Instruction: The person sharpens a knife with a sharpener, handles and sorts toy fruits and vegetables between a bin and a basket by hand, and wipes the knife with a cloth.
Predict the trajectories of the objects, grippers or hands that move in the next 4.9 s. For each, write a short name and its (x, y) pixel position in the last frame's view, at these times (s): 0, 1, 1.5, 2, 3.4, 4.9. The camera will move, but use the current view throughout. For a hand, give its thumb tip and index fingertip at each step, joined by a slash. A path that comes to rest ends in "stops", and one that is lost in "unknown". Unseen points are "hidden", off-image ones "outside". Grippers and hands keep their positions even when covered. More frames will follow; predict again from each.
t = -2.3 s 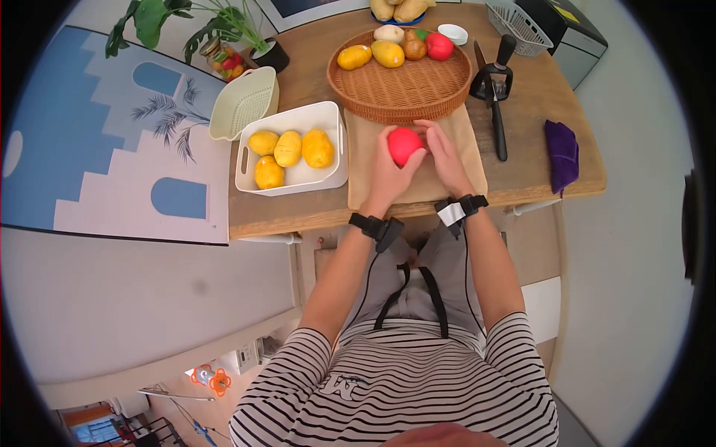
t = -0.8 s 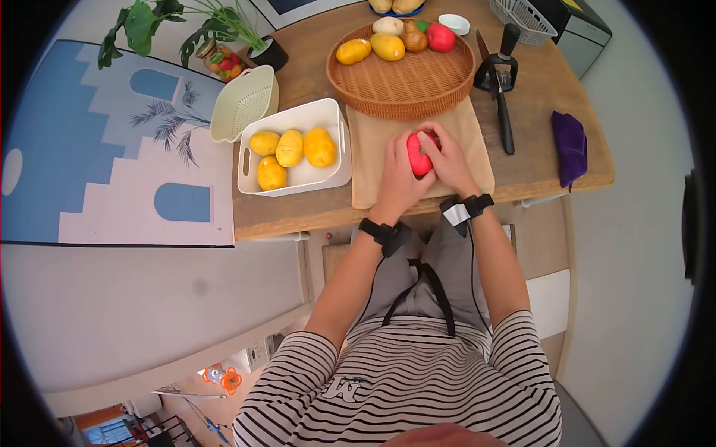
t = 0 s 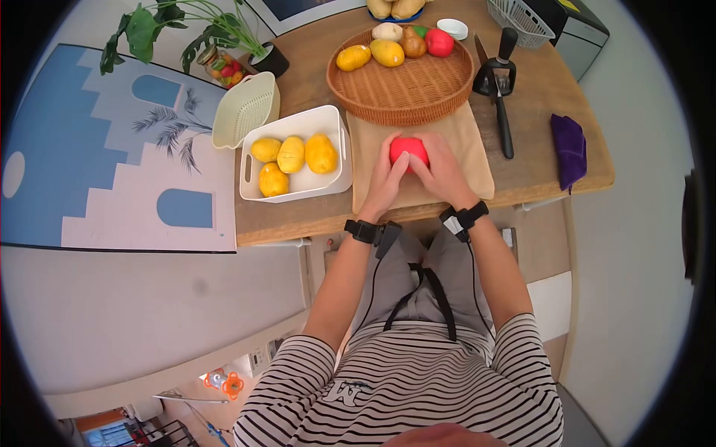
left hand: (402, 152)/(400, 136) (414, 152)/(403, 135) (420, 157)/(407, 135) (415, 150)/(410, 140) stops
right hand: (412, 158)/(414, 138) (417, 145)/(415, 130) (422, 139)/(418, 129) stops

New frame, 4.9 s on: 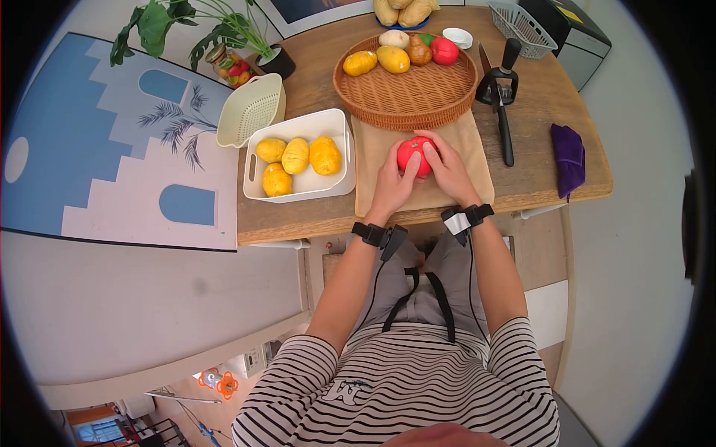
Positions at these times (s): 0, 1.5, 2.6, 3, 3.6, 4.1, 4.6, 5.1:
red toy apple: (416, 156) (294, 175) (321, 176) stops
yellow toy potato: (359, 64) (359, 64) (369, 60) (368, 62) (376, 73) (402, 113) (415, 144) (420, 149)
left hand: (417, 155)/(409, 141) (311, 179)/(283, 167) (375, 79)/(373, 54) (368, 77)/(360, 56) (380, 87)/(365, 59) (412, 111)/(396, 102) (410, 143)/(405, 127) (422, 150)/(420, 139)
right hand: (426, 145)/(419, 135) (433, 139)/(419, 141) (431, 141)/(422, 143) (427, 143)/(423, 144) (423, 146)/(421, 143) (420, 152)/(425, 127) (413, 165)/(421, 127) (431, 144)/(428, 133)

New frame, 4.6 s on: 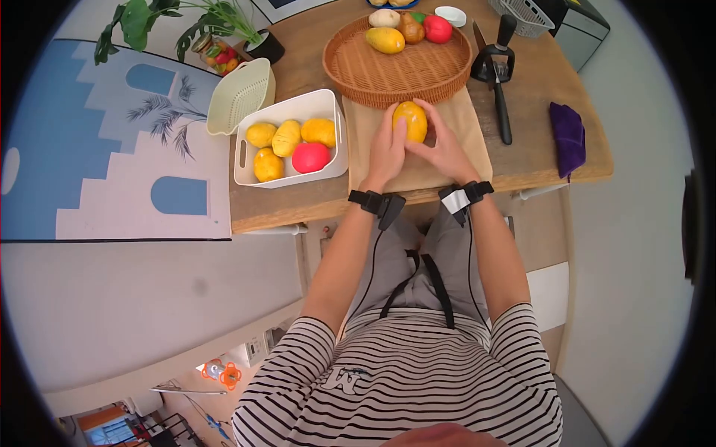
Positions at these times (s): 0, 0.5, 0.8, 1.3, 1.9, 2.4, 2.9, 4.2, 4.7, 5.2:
yellow toy potato: (409, 122) (414, 127) (419, 126) (424, 123) (421, 128) stops
left hand: (404, 120)/(399, 105) (416, 128)/(415, 116) (421, 130)/(412, 116) (435, 155)/(408, 100) (423, 137)/(414, 112) (416, 126)/(415, 114) (421, 128)/(407, 105) stops
right hand: (407, 143)/(415, 104) (426, 120)/(422, 111) (427, 118)/(420, 114) (438, 112)/(427, 107) (441, 113)/(421, 117) (427, 118)/(419, 120) (424, 118)/(419, 110) (435, 113)/(419, 108) (435, 113)/(419, 108) unknown

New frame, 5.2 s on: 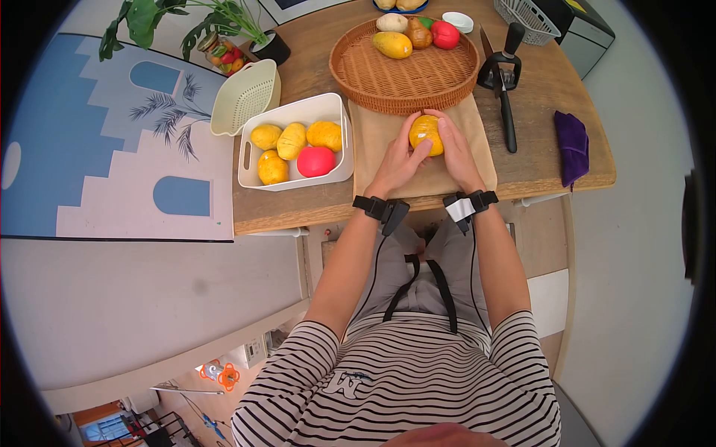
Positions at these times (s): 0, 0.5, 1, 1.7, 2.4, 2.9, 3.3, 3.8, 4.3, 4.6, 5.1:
left hand: (430, 141)/(418, 114) (429, 141)/(418, 115) (430, 140)/(418, 115) (439, 154)/(426, 122) (436, 148)/(426, 131) (435, 148)/(426, 131) (436, 147)/(426, 131) (436, 147)/(426, 131) (435, 147)/(426, 130) (436, 148)/(426, 131) (421, 133)/(422, 128)

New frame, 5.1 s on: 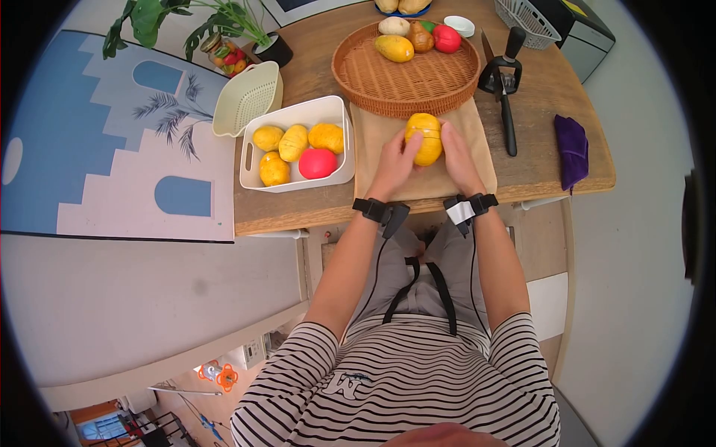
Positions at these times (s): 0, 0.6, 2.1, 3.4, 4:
yellow toy potato: (424, 139) (431, 140) (267, 148) stops
yellow-green toy mango: (394, 48) (394, 48) (394, 48) (408, 139) (414, 143)
left hand: (422, 136)/(423, 131) (443, 164)/(427, 115) (324, 107)/(303, 86) (409, 134)/(401, 119) (411, 137)/(402, 122)
right hand: (442, 126)/(430, 123) (458, 120)/(433, 123) (425, 137)/(424, 138) (413, 154)/(420, 119) (418, 143)/(418, 123)

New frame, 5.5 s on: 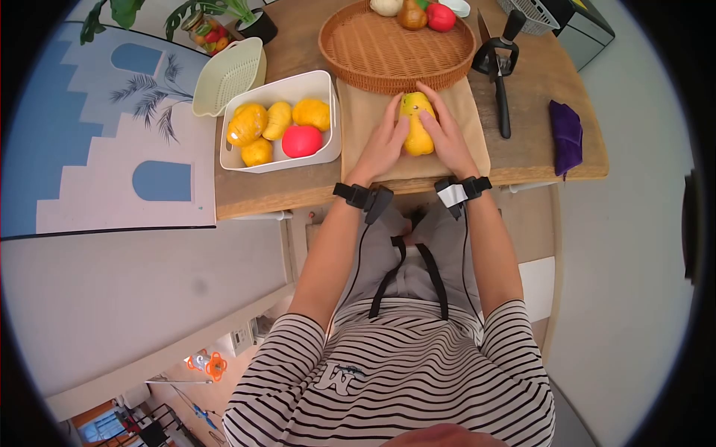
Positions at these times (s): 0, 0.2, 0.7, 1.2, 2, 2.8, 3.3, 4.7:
left hand: (412, 126)/(400, 98) (427, 157)/(413, 97) (402, 118)/(408, 112) (424, 141)/(412, 100) (408, 120)/(410, 106) (421, 147)/(408, 97) (403, 115)/(409, 112) (393, 118)/(399, 97)

